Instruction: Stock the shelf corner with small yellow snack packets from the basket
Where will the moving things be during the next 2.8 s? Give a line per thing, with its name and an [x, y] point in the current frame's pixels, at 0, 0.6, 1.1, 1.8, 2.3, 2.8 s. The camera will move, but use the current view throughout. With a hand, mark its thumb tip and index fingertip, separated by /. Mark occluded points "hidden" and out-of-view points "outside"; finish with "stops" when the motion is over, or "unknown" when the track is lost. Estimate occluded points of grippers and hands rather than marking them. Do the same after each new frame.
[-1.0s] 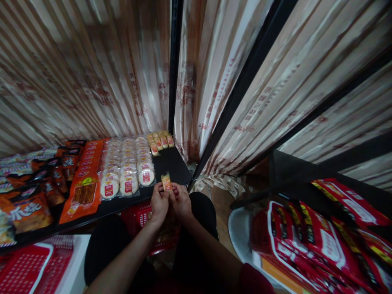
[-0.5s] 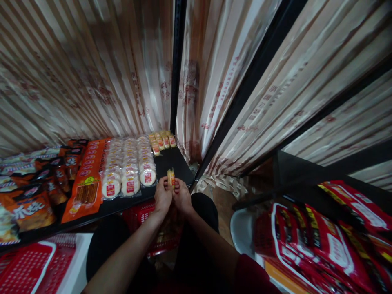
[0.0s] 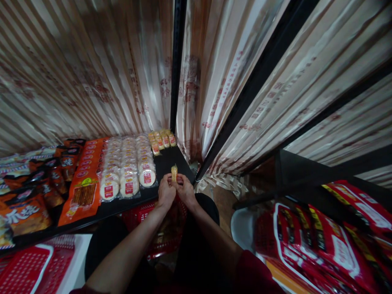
small yellow snack packet: [174, 174] [171, 166] [169, 158] [166, 147] [164, 146] [162, 145]
left hand: [172, 183]/[172, 175] [172, 173]/[170, 166] [169, 164]/[167, 161] [165, 154]/[160, 150] stops
right hand: [175, 183]/[175, 176] [174, 173]/[174, 167] [172, 163]/[172, 159] [168, 154]/[170, 149] [164, 151]/[167, 147] [164, 151]/[166, 146]

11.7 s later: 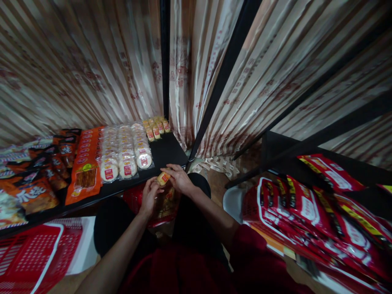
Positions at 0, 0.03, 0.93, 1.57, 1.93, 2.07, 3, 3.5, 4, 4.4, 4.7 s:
small yellow snack packet: [164, 178] [163, 178] [161, 167] [166, 156] [168, 152] [168, 152] [166, 135] [164, 129] stops
left hand: [159, 182]/[158, 179] [159, 182]/[158, 179] [163, 174]/[160, 173] [169, 168]/[167, 164] [168, 163]/[167, 159] [168, 161]/[167, 158] [165, 143]/[163, 140] unknown
right hand: [171, 177]/[162, 170] [171, 177]/[161, 169] [166, 169]/[164, 167] [166, 164]/[168, 156] [168, 158]/[170, 151] [168, 157]/[171, 150] [166, 140]/[170, 133] [165, 134]/[169, 127] [164, 134]/[168, 125] [165, 135]/[167, 128] [165, 136]/[164, 129]

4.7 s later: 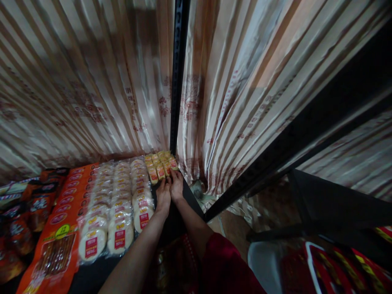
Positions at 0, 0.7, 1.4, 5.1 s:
left hand: [166, 184]/[165, 178] [168, 186]/[167, 179] [175, 209]/[176, 203] [175, 290]/[174, 287]
right hand: [171, 178]/[170, 169] [173, 179]/[170, 171] [177, 203]/[171, 198] [172, 269]/[171, 260]

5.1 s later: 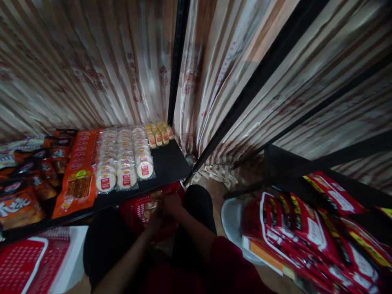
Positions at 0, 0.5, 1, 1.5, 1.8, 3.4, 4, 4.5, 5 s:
small yellow snack packet: hidden [166, 206] [168, 197] [170, 186] [170, 182] [173, 164] [174, 162] [174, 153] [176, 142]
left hand: [167, 213]/[167, 213] [169, 209]/[167, 206] [169, 205]/[168, 202] [169, 193]/[168, 190] [170, 189]/[167, 187] unknown
right hand: [166, 203]/[165, 200] [166, 197]/[165, 196] [168, 187]/[165, 188] [171, 175]/[170, 177] [172, 170]/[170, 171] [172, 169]/[174, 162] [173, 168]/[176, 160] [174, 160]/[176, 153] [176, 150]/[179, 142]

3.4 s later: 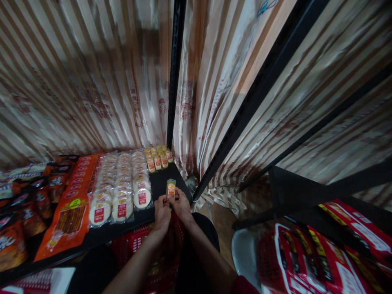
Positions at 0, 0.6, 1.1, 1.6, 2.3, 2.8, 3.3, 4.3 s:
small yellow snack packet: [171, 189] [173, 187] [172, 177] [174, 166] [171, 159] stops
right hand: [170, 196]/[172, 188] [171, 195]/[174, 185] [172, 185]/[174, 177] [174, 174]/[177, 166] [172, 167]/[175, 160] [172, 166]/[173, 160] [171, 165]/[171, 163] [172, 166]/[171, 162]

